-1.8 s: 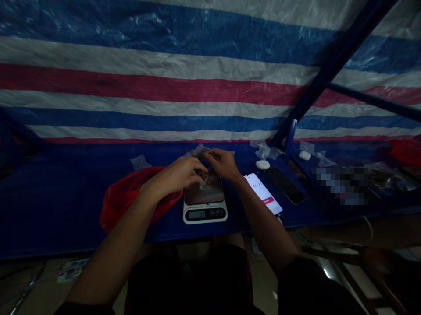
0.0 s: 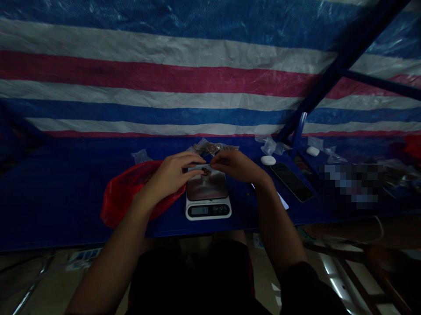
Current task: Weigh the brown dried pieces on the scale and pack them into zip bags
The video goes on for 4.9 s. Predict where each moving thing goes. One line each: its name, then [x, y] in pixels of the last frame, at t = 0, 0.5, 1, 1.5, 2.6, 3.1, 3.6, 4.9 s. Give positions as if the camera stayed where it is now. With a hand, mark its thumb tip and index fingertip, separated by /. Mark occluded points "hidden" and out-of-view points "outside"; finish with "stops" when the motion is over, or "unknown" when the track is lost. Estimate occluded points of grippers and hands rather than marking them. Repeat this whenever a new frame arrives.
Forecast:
left hand: [203, 170]/[207, 166] [195, 174]/[200, 172] [196, 175]/[201, 172] [197, 176]/[201, 174] [160, 192]/[162, 192] [160, 191]/[164, 195] [163, 189]/[166, 190] [209, 170]/[212, 168]
right hand: [212, 167]/[209, 169] [208, 169]/[205, 171] [208, 166]/[207, 168] [205, 164]/[202, 163] [248, 190]/[243, 195] [213, 167]/[211, 166] [227, 171]/[223, 171] [237, 178]/[234, 178]

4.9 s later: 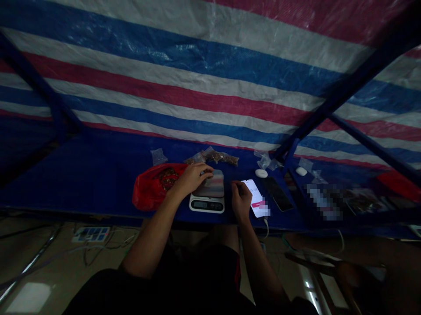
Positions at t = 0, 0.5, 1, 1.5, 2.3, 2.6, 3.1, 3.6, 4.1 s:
red plastic bag: [158, 186] [158, 186] [158, 186] [163, 185] [157, 177] [157, 181] [156, 179] [152, 186] [152, 186]
left hand: [212, 173]/[214, 172] [211, 175]/[215, 169] [208, 173]/[211, 165] [148, 179]/[126, 170] [134, 185]/[124, 171] [132, 187]/[133, 185] [174, 187]/[176, 183] [191, 163]/[192, 162] [205, 164]/[203, 153]
right hand: [233, 183]/[231, 183] [234, 183]/[231, 183] [234, 183]/[231, 183] [233, 186]/[231, 185] [186, 163]/[184, 167] [182, 167]/[180, 171] [210, 163]/[205, 162] [222, 176]/[220, 173] [227, 180]/[225, 176]

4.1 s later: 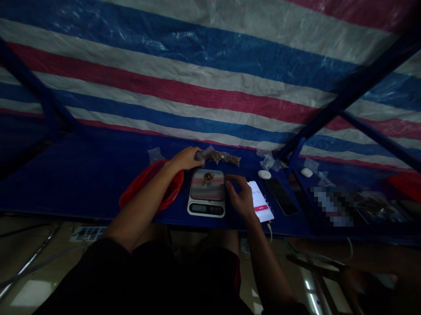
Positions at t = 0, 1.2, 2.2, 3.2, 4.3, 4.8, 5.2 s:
small bunch of brown dried pieces: [209, 177] [209, 176] [194, 169] [183, 173] [194, 189] stops
small clear zip bag: [199, 156] hidden [195, 169] [184, 171] [197, 184] stops
right hand: [227, 182]/[226, 178] [210, 181]/[211, 174] [199, 173]/[188, 170] [215, 182]/[211, 182] [206, 180]/[209, 183] [206, 183]/[209, 187] [204, 185]/[208, 190]

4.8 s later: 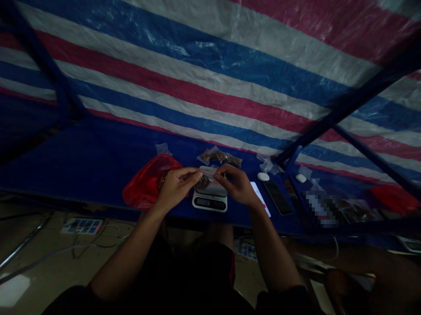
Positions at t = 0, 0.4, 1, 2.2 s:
red plastic bag: [151, 182] [151, 182] [151, 182] [170, 180]
small bunch of brown dried pieces: [204, 182] [205, 183] [205, 186] [193, 150]
small clear zip bag: [207, 179] [207, 180] [205, 183] [193, 150]
left hand: [203, 174]/[205, 173] [202, 175]/[203, 174] [202, 179]/[201, 181] unknown
right hand: [216, 176]/[217, 181] [214, 178]/[217, 183] [204, 181]/[205, 186] [193, 163]/[185, 161]

